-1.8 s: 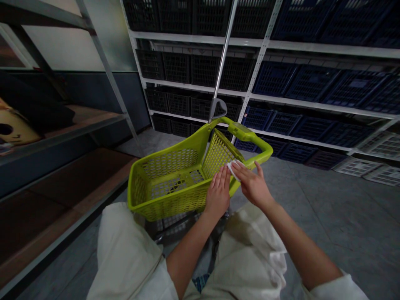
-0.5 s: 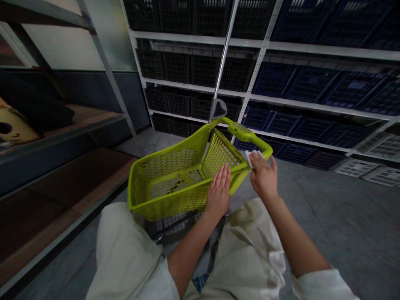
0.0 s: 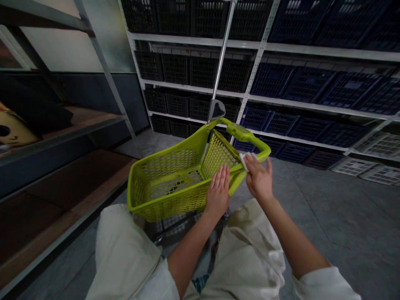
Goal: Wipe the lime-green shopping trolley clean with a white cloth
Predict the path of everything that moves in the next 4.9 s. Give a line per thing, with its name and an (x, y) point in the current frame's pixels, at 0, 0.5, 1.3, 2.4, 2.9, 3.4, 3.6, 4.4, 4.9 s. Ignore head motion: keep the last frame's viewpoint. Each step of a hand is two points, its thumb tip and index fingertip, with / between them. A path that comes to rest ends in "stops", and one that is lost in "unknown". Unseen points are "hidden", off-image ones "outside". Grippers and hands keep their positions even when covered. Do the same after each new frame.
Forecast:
white cloth: (245, 159) (241, 162) (260, 152) (242, 161) (259, 152) (261, 152) (247, 159) (236, 166) (236, 167)
right hand: (251, 171)/(242, 158) (249, 175)/(240, 160) (262, 164)/(255, 151) (249, 171)/(241, 158) (262, 163)/(255, 151) (265, 162)/(258, 150) (252, 170)/(245, 157) (249, 177)/(237, 164) (249, 180)/(237, 165)

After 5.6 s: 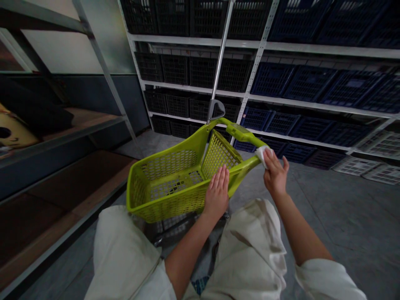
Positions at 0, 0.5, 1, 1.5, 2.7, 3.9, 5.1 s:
white cloth: (262, 153) (266, 151) (255, 155) (252, 155) (256, 152) (246, 157) (236, 164)
left hand: (225, 189)/(227, 170) (224, 189)/(228, 170) (224, 189)/(228, 170) (224, 190)/(228, 170) (223, 189)/(227, 170) (224, 190)/(227, 170) (237, 190)/(228, 170)
right hand: (266, 169)/(260, 152) (271, 165)/(265, 151) (267, 163)/(252, 153) (262, 166)/(249, 156) (266, 160)/(254, 152) (256, 171)/(243, 157) (251, 173)/(237, 163)

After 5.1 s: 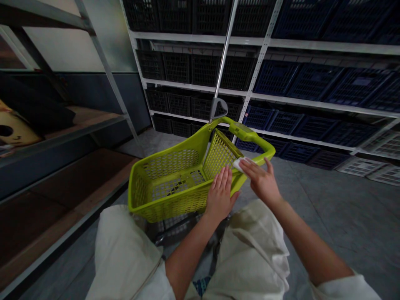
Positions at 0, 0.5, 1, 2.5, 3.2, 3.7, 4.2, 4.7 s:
white cloth: (239, 164) (242, 161) (240, 164) (235, 167) (262, 151) (263, 150) (258, 152) (259, 152)
right hand: (255, 174)/(240, 163) (258, 171)/(244, 161) (256, 174)/(242, 163) (248, 177)/(234, 166) (269, 166)/(257, 151) (271, 165)/(261, 150) (265, 169)/(255, 152) (266, 167)/(258, 151)

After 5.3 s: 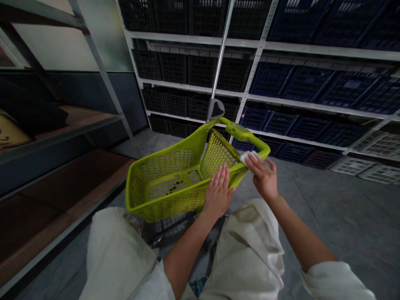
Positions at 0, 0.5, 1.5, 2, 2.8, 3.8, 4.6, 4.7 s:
lime-green shopping trolley: (193, 173) (193, 173) (193, 174) (193, 174) (193, 174) (193, 174) (208, 163) (210, 161)
white cloth: (247, 157) (243, 162) (261, 153) (245, 164) (239, 162) (262, 146) (249, 177) (239, 181)
left hand: (235, 188)/(228, 169) (234, 187)/(228, 169) (235, 188)/(229, 169) (235, 188)/(228, 169) (235, 188)/(228, 169) (233, 188)/(229, 169) (199, 177)/(197, 164) (193, 170)/(193, 158)
right hand: (257, 171)/(244, 158) (257, 175)/(245, 162) (268, 170)/(256, 155) (260, 174)/(246, 163) (253, 173)/(240, 161) (275, 155)/(259, 150) (261, 190)/(244, 177) (252, 191)/(235, 178)

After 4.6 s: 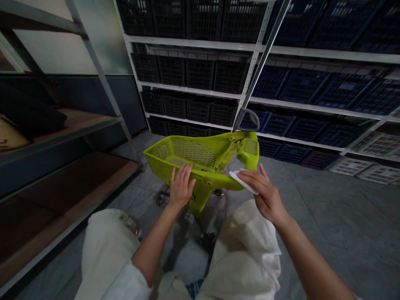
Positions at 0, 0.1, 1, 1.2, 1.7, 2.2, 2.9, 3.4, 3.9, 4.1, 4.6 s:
lime-green shopping trolley: (203, 165) (205, 162) (221, 155) (221, 154) (224, 158) (221, 159) (219, 156) stops
white cloth: (241, 178) (231, 182) (195, 164) (213, 167) (243, 163) (239, 164) (219, 169) (224, 168) (231, 165) (232, 163) (217, 171)
left hand: (194, 179)/(193, 166) (188, 171)/(188, 159) unknown
right hand: (253, 191)/(236, 178) (244, 192)/(227, 179) (206, 177)/(192, 162) (226, 175)/(211, 163) (244, 184)/(232, 162) (242, 184)/(232, 163) (233, 188)/(219, 167) (235, 186)/(222, 165) (240, 183)/(227, 163) (241, 183)/(230, 162) (231, 186)/(219, 166)

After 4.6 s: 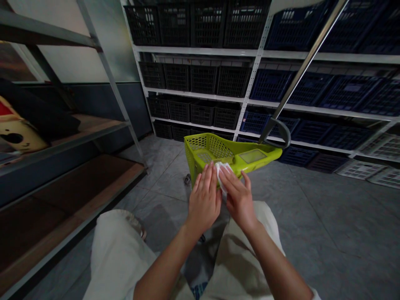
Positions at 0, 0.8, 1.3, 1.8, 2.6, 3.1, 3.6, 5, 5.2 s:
white cloth: (221, 172) (221, 169) (218, 171) (231, 166) (221, 165) (234, 160) (229, 162) (211, 168) (231, 160)
left hand: (218, 188)/(217, 166) (218, 188)/(215, 166) (216, 187)/(214, 165) (213, 185)/(211, 164) (210, 184)/(208, 163) stops
right hand: (235, 186)/(223, 167) (235, 184)/(223, 166) (233, 187)/(219, 169) (238, 182)/(226, 164) (232, 182)/(219, 164) (236, 178)/(226, 159) (234, 180)/(225, 160) (224, 183)/(212, 164) (235, 178)/(224, 160)

